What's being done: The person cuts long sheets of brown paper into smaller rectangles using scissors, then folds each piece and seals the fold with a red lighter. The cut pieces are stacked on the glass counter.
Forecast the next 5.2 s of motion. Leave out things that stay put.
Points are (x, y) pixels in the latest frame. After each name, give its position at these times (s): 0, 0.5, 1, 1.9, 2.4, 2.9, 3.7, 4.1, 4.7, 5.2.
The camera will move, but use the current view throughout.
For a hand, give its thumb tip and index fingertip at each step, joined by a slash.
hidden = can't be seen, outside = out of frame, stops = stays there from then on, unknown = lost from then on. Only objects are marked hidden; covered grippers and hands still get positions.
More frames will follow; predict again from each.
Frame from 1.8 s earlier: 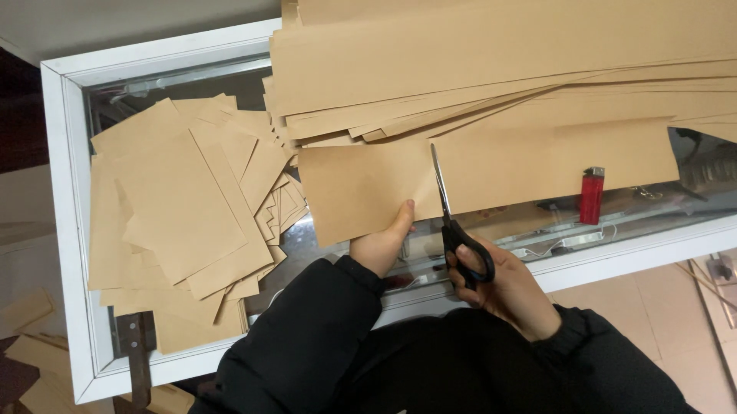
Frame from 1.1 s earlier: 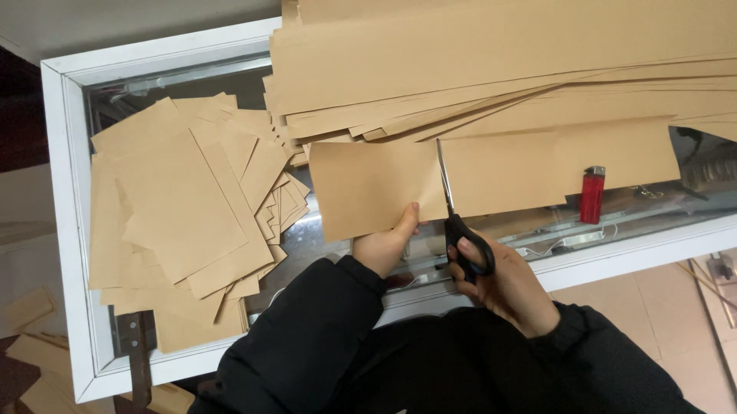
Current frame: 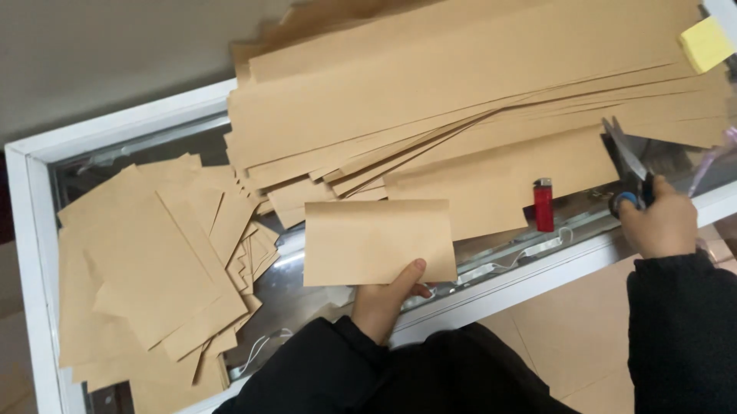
red lighter: (544, 206) (544, 206) (544, 206) (544, 206) (544, 206) (544, 206) (544, 206) (537, 201) (563, 219) (508, 251)
brown paper rectangle: (378, 241) (403, 243) (470, 213) (439, 244) (435, 244) (417, 231) (164, 235) stops
brown paper rectangle: (449, 193) (449, 193) (449, 193) (437, 229) (436, 248) hidden hidden hidden hidden hidden
brown paper strip: (541, 167) (541, 167) (541, 167) (541, 167) (541, 167) (541, 167) (541, 167) (541, 167) (417, 217) (409, 238)
left hand: (421, 264)/(419, 266) (443, 267)/(445, 274) (404, 246)/(390, 220) (391, 245)/(369, 214) (372, 245)/(374, 231) (336, 252)/(345, 238) (315, 284)/(326, 264) (394, 234)/(364, 204) (319, 245)/(301, 233) (373, 266)/(375, 238)
right hand: (628, 201)/(643, 194) (515, 217)/(509, 204) (501, 190)/(518, 170) (472, 225)/(495, 217) (466, 243)/(478, 226) (478, 230)/(476, 226) (489, 217)/(485, 221) (523, 209)/(541, 190) (547, 221)/(558, 202) (498, 256)/(499, 246)

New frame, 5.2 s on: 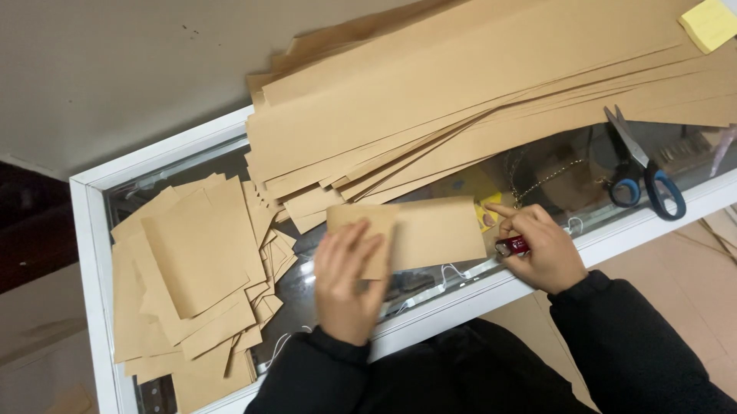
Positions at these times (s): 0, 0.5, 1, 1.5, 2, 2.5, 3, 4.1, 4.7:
red lighter: (514, 246) (501, 233) (505, 221) (504, 215) (505, 207) (510, 203) (511, 196) (512, 196) (517, 197)
brown paper strip: (409, 236) (413, 230) (419, 227) stops
left hand: (379, 265)/(378, 238) (453, 275)/(443, 237) (444, 260)/(450, 229) (465, 252)/(463, 213) (475, 247)/(464, 208) stops
right hand: (508, 253)/(508, 243) (478, 245)/(501, 246) (475, 248)/(497, 238) (481, 246)/(501, 236) (480, 244)/(500, 233) (483, 234)/(504, 231) (495, 226)/(504, 224) (500, 225)/(507, 222) (490, 222)/(503, 221)

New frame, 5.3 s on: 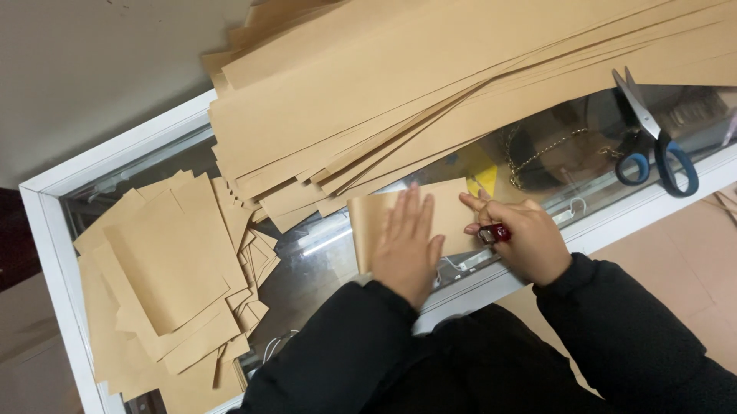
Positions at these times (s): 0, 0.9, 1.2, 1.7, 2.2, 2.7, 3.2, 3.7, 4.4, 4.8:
red lighter: (494, 233) (549, 217) (489, 208) (416, 245) (395, 264) (384, 229) (384, 214) (382, 204) (393, 230) (388, 257)
brown paper strip: (416, 225) (454, 222) (457, 222) (451, 223) (445, 223) stops
left hand: (441, 238)/(428, 196) (421, 260)/(405, 213) (430, 263)/(397, 204) (431, 270)/(387, 201) (423, 271)/(381, 201) (419, 266)/(374, 198) (425, 271)/(371, 198) (421, 273)/(360, 200) (424, 277)/(365, 202) (428, 295)/(371, 202)
right hand: (464, 230)/(487, 229) (524, 215)/(536, 216) (495, 217)/(506, 191) (423, 250)/(428, 227) (404, 266)/(397, 257) (394, 231)/(390, 228) (391, 216)/(387, 213) (386, 207)/(385, 202) (401, 235)/(402, 230) (398, 256)/(393, 255)

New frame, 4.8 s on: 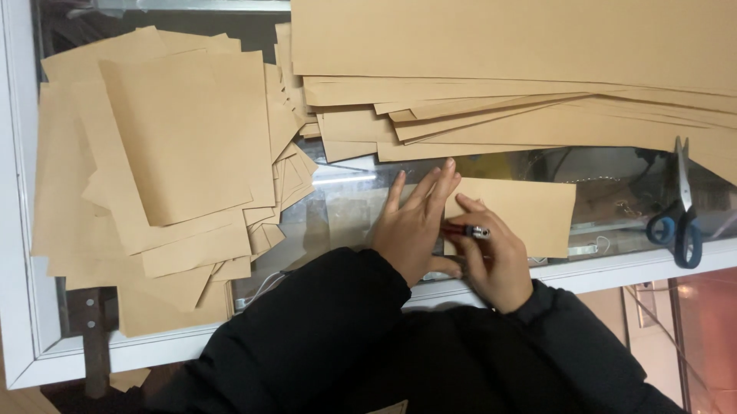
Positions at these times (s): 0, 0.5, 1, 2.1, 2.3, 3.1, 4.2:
black and blue scissors: (682, 210) (682, 210) (682, 210) (682, 210) (682, 210) (682, 210) (460, 283)
red lighter: (465, 231) (469, 266) (602, 208) (613, 199) stops
brown paper strip: (509, 217) (508, 218) (512, 220) (501, 213) (503, 197) (423, 186) (377, 156)
left hand: (455, 279)/(449, 167) (456, 284)/(450, 168) (459, 280)/(460, 177) (475, 261)/(441, 165) (473, 250)/(435, 177) (420, 197)/(405, 186) (366, 166)/(402, 188)
right hand: (453, 232)/(450, 229) (451, 261)/(448, 255) (594, 222)/(628, 197) (484, 295)/(464, 227) (478, 265)/(436, 219) (664, 214)/(664, 202) (499, 313)/(464, 281)

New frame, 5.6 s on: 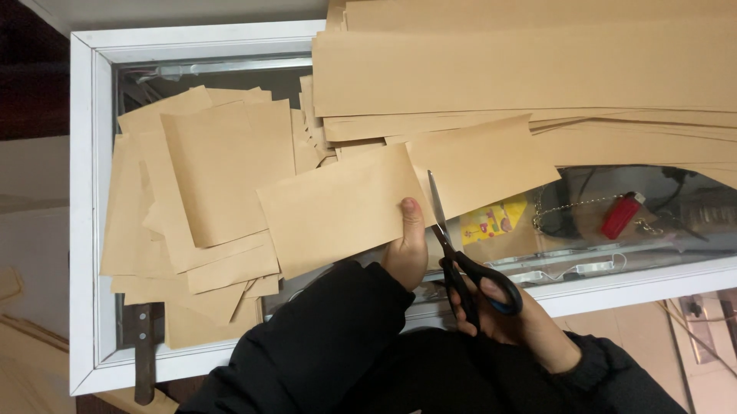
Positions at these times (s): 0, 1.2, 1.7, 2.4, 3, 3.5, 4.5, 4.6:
black and blue scissors: (453, 256) (451, 256) (451, 256) (452, 256) (453, 251) (457, 247) (461, 243) (461, 243)
brown paper strip: (411, 190) (408, 190) (409, 189) (412, 188) (427, 190) (434, 194) (438, 197) (372, 202)
left hand: (405, 198)/(412, 207) (404, 197)/(395, 186) (404, 196)/(394, 183) (412, 196)/(413, 187) (424, 201)/(420, 192) (429, 205)/(426, 196) (438, 209)/(438, 197) (438, 209)/(436, 196)
right hand: (482, 282)/(445, 263) (469, 290)/(448, 269) (467, 291)/(447, 268) (467, 292)/(448, 267) (467, 286)/(447, 263) (469, 280)/(453, 266) (471, 272)/(459, 269) (471, 273)/(459, 270)

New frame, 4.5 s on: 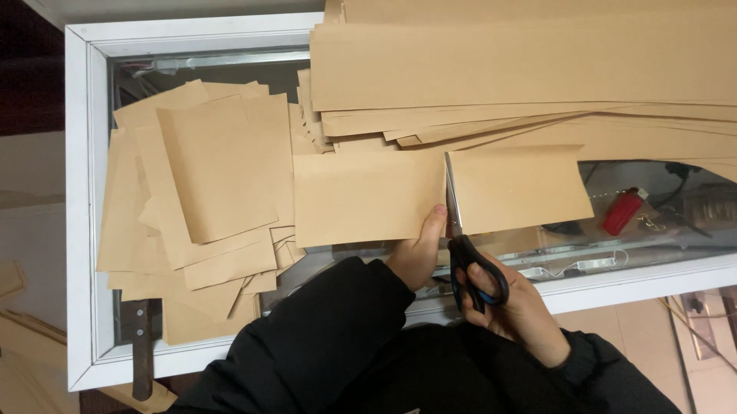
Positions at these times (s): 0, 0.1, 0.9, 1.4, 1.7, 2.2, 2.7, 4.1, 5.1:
black and blue scissors: (461, 239) (461, 239) (479, 244) (697, 207) (690, 198) (681, 209) stops
brown paper strip: (438, 193) (371, 198) (349, 196) (378, 177) (386, 173) (431, 176) (499, 208) (220, 161) hidden
brown paper rectangle: hidden (524, 194) (524, 194) (524, 194) (524, 194) (524, 194) (523, 169) hidden hidden
long brown paper sheet: (545, 63) (545, 63) (545, 63) (545, 63) (545, 63) (545, 63) (545, 63) (545, 63) (495, 78)
left hand: (437, 205)/(438, 193) (438, 206)/(436, 192) (419, 198)/(444, 208) (443, 214)/(438, 198) (446, 215)/(442, 203) (478, 232)/(465, 212) (443, 207)/(430, 179) (351, 114)/(314, 81) (201, 103)/(185, 91)
right hand: (471, 269)/(459, 266) (470, 269)/(458, 267) (508, 276)/(482, 253) (682, 228)/(706, 219) (660, 204)/(670, 199) (505, 196)/(507, 183) (547, 190)/(543, 183) (580, 189)/(571, 184) (576, 198)/(584, 177)

